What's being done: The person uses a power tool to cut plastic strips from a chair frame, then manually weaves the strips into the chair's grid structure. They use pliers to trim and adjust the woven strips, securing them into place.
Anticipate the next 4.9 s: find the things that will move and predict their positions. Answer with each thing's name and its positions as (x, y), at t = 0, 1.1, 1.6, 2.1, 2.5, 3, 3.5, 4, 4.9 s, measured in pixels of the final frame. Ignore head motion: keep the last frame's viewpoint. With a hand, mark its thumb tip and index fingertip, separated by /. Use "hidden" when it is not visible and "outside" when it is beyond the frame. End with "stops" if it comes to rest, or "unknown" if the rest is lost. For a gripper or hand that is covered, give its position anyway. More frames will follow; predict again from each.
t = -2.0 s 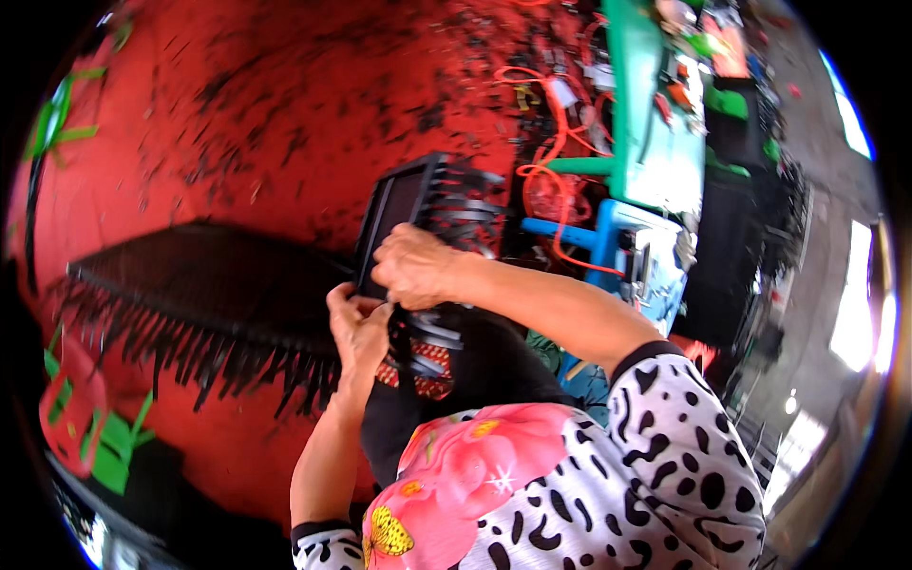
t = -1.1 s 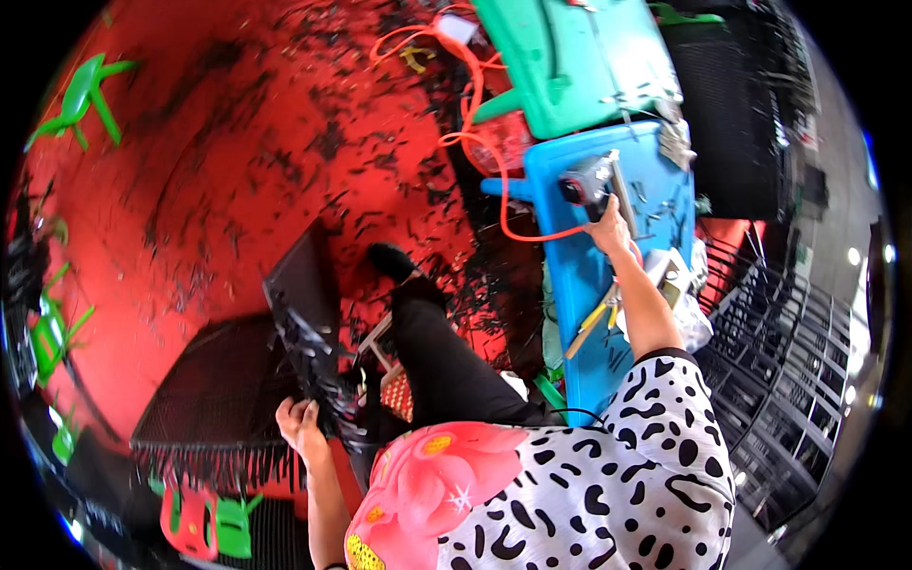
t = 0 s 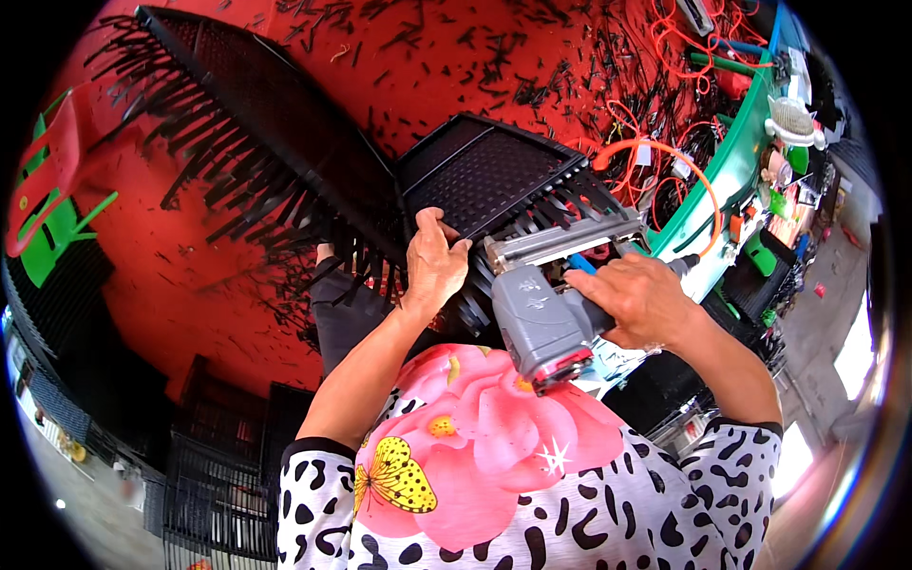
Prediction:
black woven rattan chair frame: (385, 192) (376, 196) (368, 195) (367, 199) (380, 204) (409, 202) (428, 208) (442, 193) (383, 233)
gray pneumatic staple gun: (559, 292) (533, 275) (534, 269) (536, 268) (614, 277) (643, 333) (614, 323) (632, 326) (633, 309)
left hand: (462, 242)/(439, 215) (465, 246)/(444, 218) (448, 285)/(443, 257) (442, 271)/(440, 250) (439, 275)/(444, 252) (456, 241)/(444, 232) (459, 234)/(444, 231) (449, 231)/(446, 225) (456, 237)/(441, 235)
right hand: (603, 321)/(574, 277) (590, 285)/(554, 258) (588, 267)/(562, 251) (593, 269)/(567, 248) (642, 312)/(636, 265) (630, 344)/(632, 337) (600, 340)/(602, 331) (616, 329)/(620, 331) (627, 294)/(647, 300)

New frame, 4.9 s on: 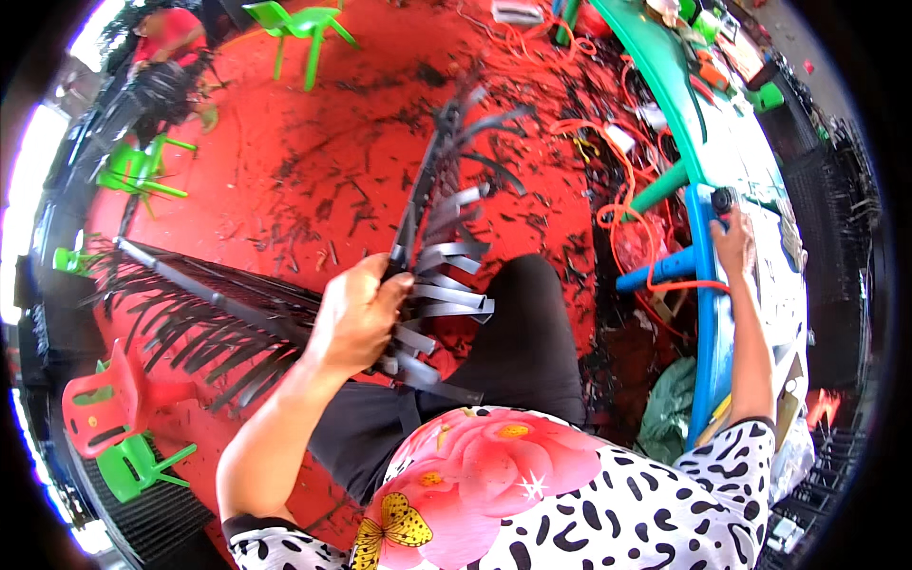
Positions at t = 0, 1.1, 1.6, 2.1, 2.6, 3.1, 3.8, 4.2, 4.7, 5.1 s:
black woven rattan chair frame: (306, 313) (257, 347) (304, 375) (263, 351) (241, 379) (243, 368) (243, 369) (244, 373) (247, 372) (252, 362)
gray pneumatic staple gun: (727, 214) (734, 237) stops
left hand: (404, 279)/(392, 291) (338, 364)/(333, 362) (382, 437)/(370, 411) (339, 389)/(341, 375) (334, 384)/(335, 364) (343, 377)/(341, 353) (342, 390)/(339, 368) stops
right hand: (715, 224)/(733, 203) (465, 269)/(460, 270) (490, 295)/(484, 285) (450, 288)/(456, 260) (597, 500)/(369, 345) unknown

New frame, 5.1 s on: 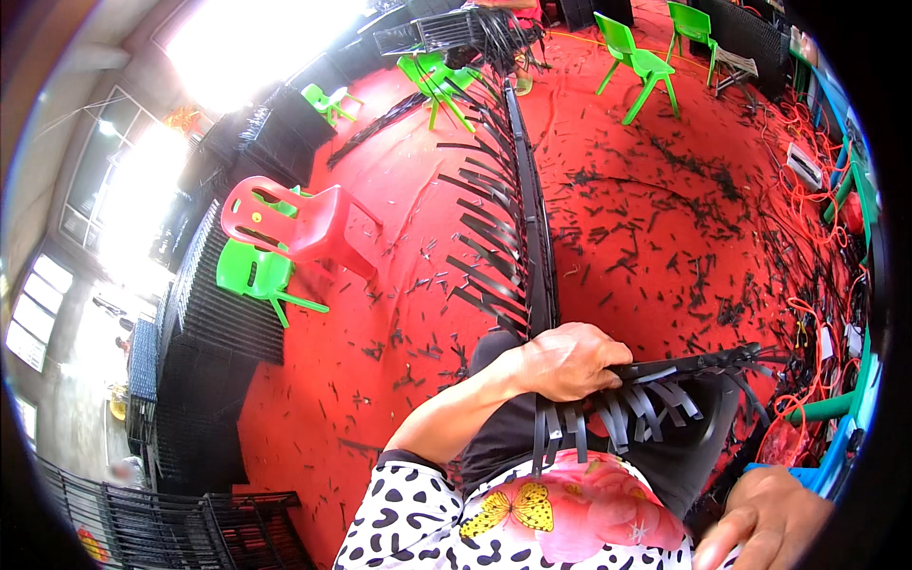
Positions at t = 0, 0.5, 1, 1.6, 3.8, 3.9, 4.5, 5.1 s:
black woven rattan chair frame: (543, 311) (550, 304) (565, 339) (578, 346) (655, 328) (658, 328) (625, 329) (649, 325)
left hand: (605, 385)/(607, 367) (599, 378)/(612, 353) (559, 387)/(577, 363) (511, 401)/(503, 369) (692, 347)/(688, 346) (693, 347)/(688, 346) (699, 372)/(701, 352) (703, 352)/(698, 339)

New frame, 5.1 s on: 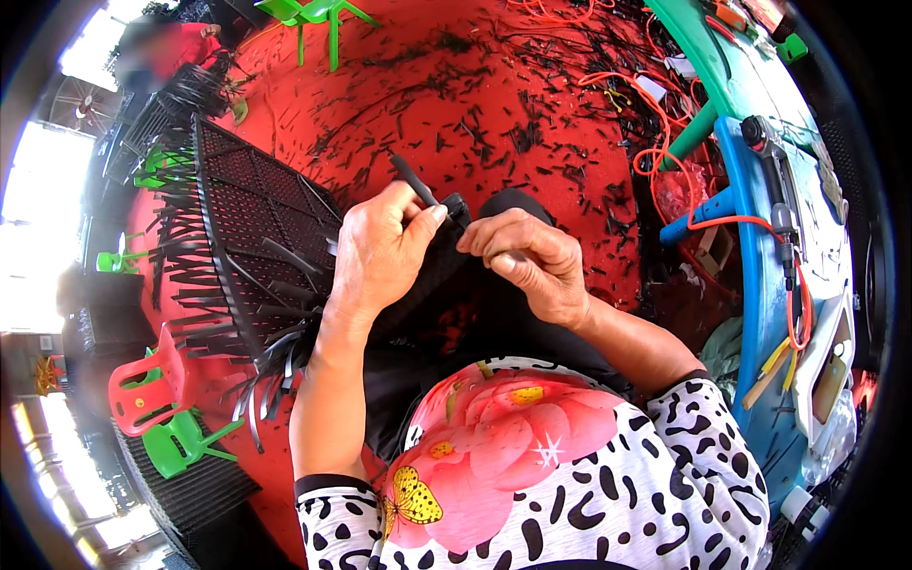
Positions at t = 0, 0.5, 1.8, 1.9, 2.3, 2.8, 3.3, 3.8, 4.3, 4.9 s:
black woven rattan chair frame: (321, 249) (322, 232) (334, 202) (334, 200) (346, 194) (351, 198) (357, 198) (349, 202) (355, 191) (352, 181)
left hand: (438, 210)/(422, 203) (420, 228)/(426, 206) (424, 224)/(426, 210) (425, 224)/(429, 209) (423, 227)/(444, 195) (425, 226)/(440, 199) (433, 224)/(444, 198) (427, 226)/(429, 169) (424, 219)/(438, 171) (426, 212)/(419, 148)
right hand: (497, 263)/(489, 262) (519, 220)/(498, 229) (458, 211)/(453, 198) (458, 213)/(454, 200) (458, 216)/(457, 205) (461, 220)/(455, 202) (456, 227)/(448, 199) (458, 220)/(446, 208) (462, 211)/(452, 204) (464, 207)/(438, 174)

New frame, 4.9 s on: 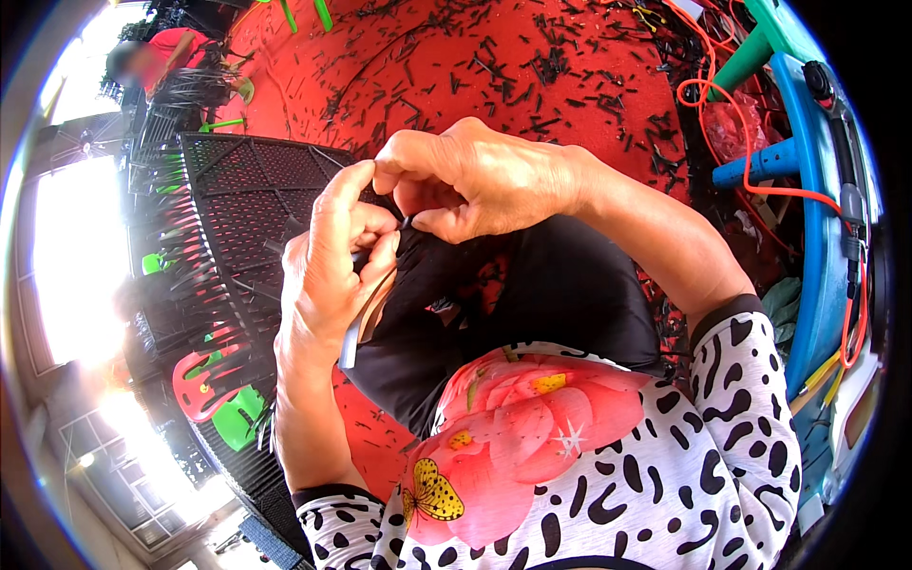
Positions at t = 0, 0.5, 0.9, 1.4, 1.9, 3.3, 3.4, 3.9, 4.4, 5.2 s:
black woven rattan chair frame: (288, 231) (278, 234) (279, 230) (276, 251) (287, 278) (294, 280) (293, 280) (294, 274) (302, 254) (328, 211)
left hand: (390, 232)/(360, 160) (384, 230)/(366, 163) (391, 231)/(378, 195) (389, 237)/(391, 223) (399, 274)/(401, 268) (410, 264)/(415, 260) (410, 264)/(415, 260) (415, 265)/(415, 258) (422, 268)/(410, 254) (419, 271)/(407, 251)
right hand: (432, 222)/(391, 188) (415, 214)/(385, 194) (436, 225)/(420, 220) (440, 248)/(410, 237) (461, 279)/(432, 265) (483, 293)/(489, 305) (486, 293)/(486, 305) (483, 285)/(481, 292) (450, 242)/(441, 231) (443, 240)/(418, 226)

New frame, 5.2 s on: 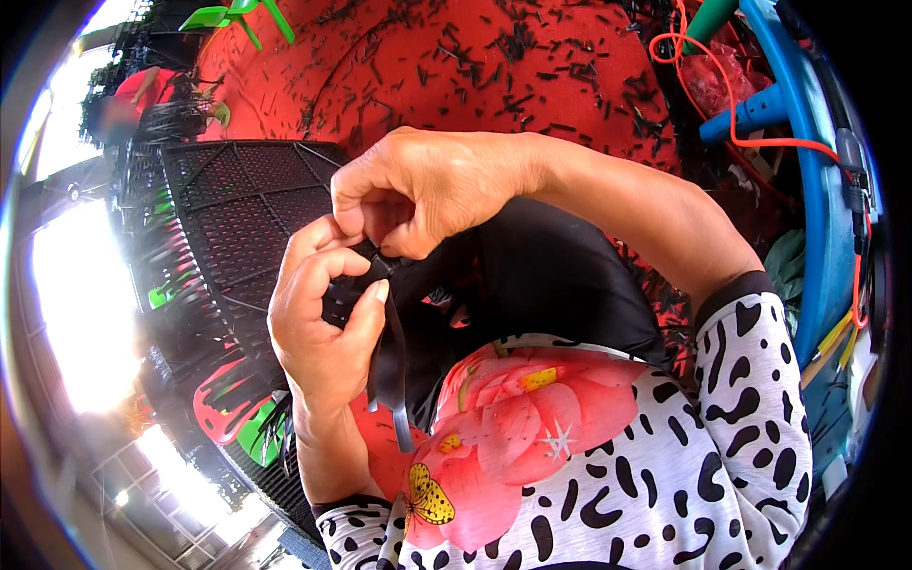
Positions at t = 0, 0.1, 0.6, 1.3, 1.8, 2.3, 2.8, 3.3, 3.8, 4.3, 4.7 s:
black woven rattan chair frame: (278, 242) (277, 237) (289, 224) (295, 237) (269, 255) (246, 291) (252, 299) (263, 307) stops
left hand: (378, 284)/(360, 268) (380, 286)/(361, 268) (370, 293)/(360, 274) (369, 286)/(358, 274) (375, 280)/(362, 268) (369, 272)/(364, 247) (361, 270)/(346, 247) (359, 281)/(357, 265) (361, 282)/(361, 287) (359, 279)/(356, 292) (359, 283)/(330, 266)
right hand: (395, 250)/(366, 240) (389, 257)/(366, 241) (383, 262)/(377, 249) (409, 258)/(386, 256) (393, 259)/(389, 252) (394, 259)/(389, 249) (388, 253)/(375, 243) (385, 263)/(379, 235) (395, 263)/(385, 248) (399, 279)/(376, 251) (402, 275)/(375, 251)

